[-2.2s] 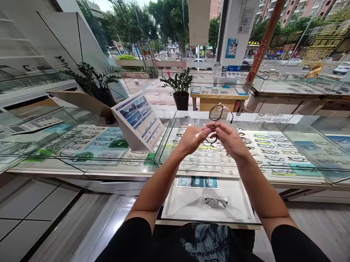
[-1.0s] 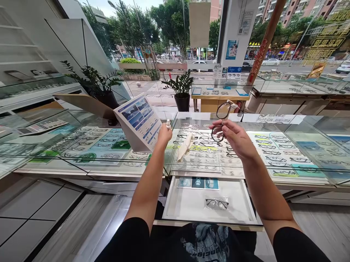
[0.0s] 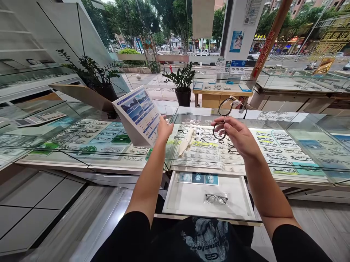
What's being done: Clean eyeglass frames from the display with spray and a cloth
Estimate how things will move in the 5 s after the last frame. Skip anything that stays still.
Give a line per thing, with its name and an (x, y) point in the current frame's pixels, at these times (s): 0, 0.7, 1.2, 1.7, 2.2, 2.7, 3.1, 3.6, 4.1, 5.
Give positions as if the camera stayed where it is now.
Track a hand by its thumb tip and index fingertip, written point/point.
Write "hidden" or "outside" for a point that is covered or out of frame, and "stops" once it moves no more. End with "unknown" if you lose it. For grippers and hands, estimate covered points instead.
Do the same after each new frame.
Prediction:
round dark-rimmed eyeglasses: (223, 119) (223, 119) (223, 119) (223, 119) (222, 119) (219, 120) (219, 119) (219, 119) (223, 118) (215, 122)
beige cleaning cloth: (186, 141) (186, 141) (185, 143) (186, 140) (193, 133) (208, 141) (209, 143) (208, 145) (214, 145) (203, 149)
left hand: (172, 124)/(166, 117) (186, 122)/(187, 118) (192, 132)/(189, 130) (188, 128)/(188, 129) (196, 114)/(195, 122) (210, 120)/(210, 130) (211, 120)/(215, 128) (216, 128)/(220, 124) (214, 121)/(213, 132) (206, 118)/(201, 131)
right hand: (223, 124)/(215, 122) (223, 124)/(215, 122) (223, 124)/(215, 123) (223, 124)/(216, 123) (221, 124)/(214, 122) (219, 126)/(211, 121) (219, 126)/(211, 121) (217, 126)/(210, 122) (221, 124)/(214, 121) (213, 131)/(206, 127)

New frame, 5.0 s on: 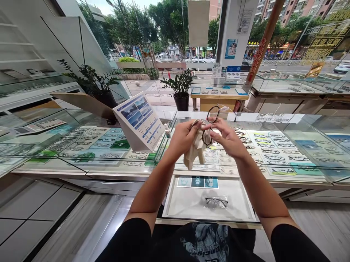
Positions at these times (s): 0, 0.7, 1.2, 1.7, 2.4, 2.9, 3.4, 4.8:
round dark-rimmed eyeglasses: (211, 125) (217, 122) (212, 123) (216, 122) (220, 120) (217, 122) (214, 123) (214, 120)
beige cleaning cloth: (195, 148) (195, 144) (202, 143) (207, 145) (209, 144) stops
left hand: (202, 122)/(199, 134) (198, 119)/(191, 133) (203, 122)/(198, 128) (212, 129)/(207, 125) (216, 129)/(212, 123) (215, 131)/(211, 130) (219, 138)/(217, 133) (215, 122)/(217, 124)
right hand: (210, 133)/(203, 130) (214, 128)/(208, 126) (212, 127)/(206, 126) (216, 126)/(210, 124) (220, 125)/(214, 122) (218, 123)/(211, 123) (216, 124)/(209, 125) (214, 120)/(212, 121)

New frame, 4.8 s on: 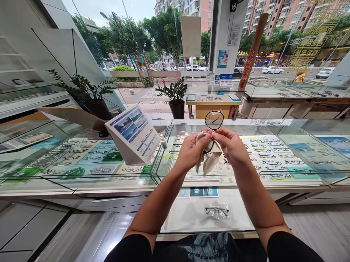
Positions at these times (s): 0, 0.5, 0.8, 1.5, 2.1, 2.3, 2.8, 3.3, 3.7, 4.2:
round dark-rimmed eyeglasses: (212, 132) (212, 132) (212, 132) (208, 132) (207, 134) (206, 135) (209, 133) (209, 132) (210, 135) (204, 145)
beige cleaning cloth: (209, 154) (209, 153) (210, 152) (207, 150) (204, 150) (202, 152) (204, 154) (205, 155) (198, 144) (197, 147)
left hand: (213, 134)/(215, 135) (215, 149)/(216, 142) (215, 142)/(214, 136) (211, 147)/(211, 141) (205, 140)/(203, 149) (206, 149)/(209, 147) (207, 136)/(210, 141) (210, 138)/(212, 137) (192, 127)/(198, 138) (197, 133)/(198, 139)
right hand: (212, 133)/(210, 134) (212, 134)/(212, 135) (211, 135)/(210, 135) (208, 134)/(208, 135) (206, 136)/(205, 137) (207, 135)/(205, 137) (209, 134)/(208, 134) (209, 133)/(208, 134) (211, 135)/(211, 138) (203, 144)/(205, 147)

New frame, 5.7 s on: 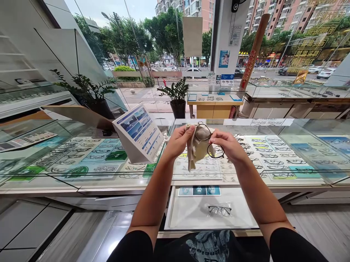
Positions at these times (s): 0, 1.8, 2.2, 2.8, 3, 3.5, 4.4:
round dark-rimmed eyeglasses: (209, 142) (216, 130) (222, 134) (209, 121) (206, 118) (206, 122) (206, 122)
beige cleaning cloth: (197, 146) (196, 136) (193, 134) (187, 130) (183, 130) stops
left hand: (196, 126)/(194, 137) (212, 135)/(203, 119) (219, 138)/(213, 123) (206, 127)/(189, 113) (200, 125)/(185, 113) (201, 129)/(188, 118) (203, 129)/(188, 119)
right hand: (209, 139)/(210, 143) (213, 147)/(214, 150) (181, 152)/(177, 147) (185, 158)/(190, 165) (216, 134)/(225, 124) (215, 132)/(223, 118) (216, 131)/(222, 118)

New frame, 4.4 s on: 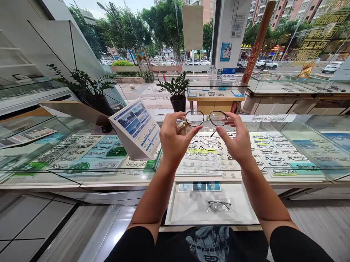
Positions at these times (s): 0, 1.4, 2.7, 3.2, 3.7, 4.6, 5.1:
right hand: (216, 128)/(223, 114) (218, 129)/(224, 116) (217, 130)/(223, 116) (217, 128)/(225, 113) (218, 127)/(224, 111) (234, 123)/(231, 117) (232, 122)/(230, 120)

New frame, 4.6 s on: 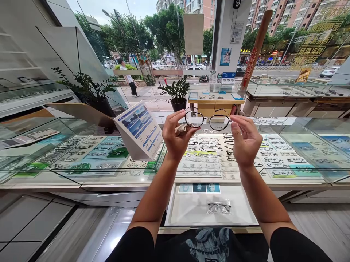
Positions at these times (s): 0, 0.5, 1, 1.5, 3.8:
round dark-rimmed eyeglasses: (207, 120) (209, 121) (209, 121) (218, 133) (210, 132)
beige cleaning cloth: (182, 130) (184, 129) (185, 129) (195, 138) hidden
left hand: (199, 127)/(186, 114) (200, 127)/(188, 114) (201, 127)/(190, 113) (209, 137)/(207, 120) unknown
right hand: (233, 124)/(230, 118) (231, 123)/(229, 122) (229, 123)/(230, 121) (219, 132)/(218, 134) (213, 128)/(212, 130)

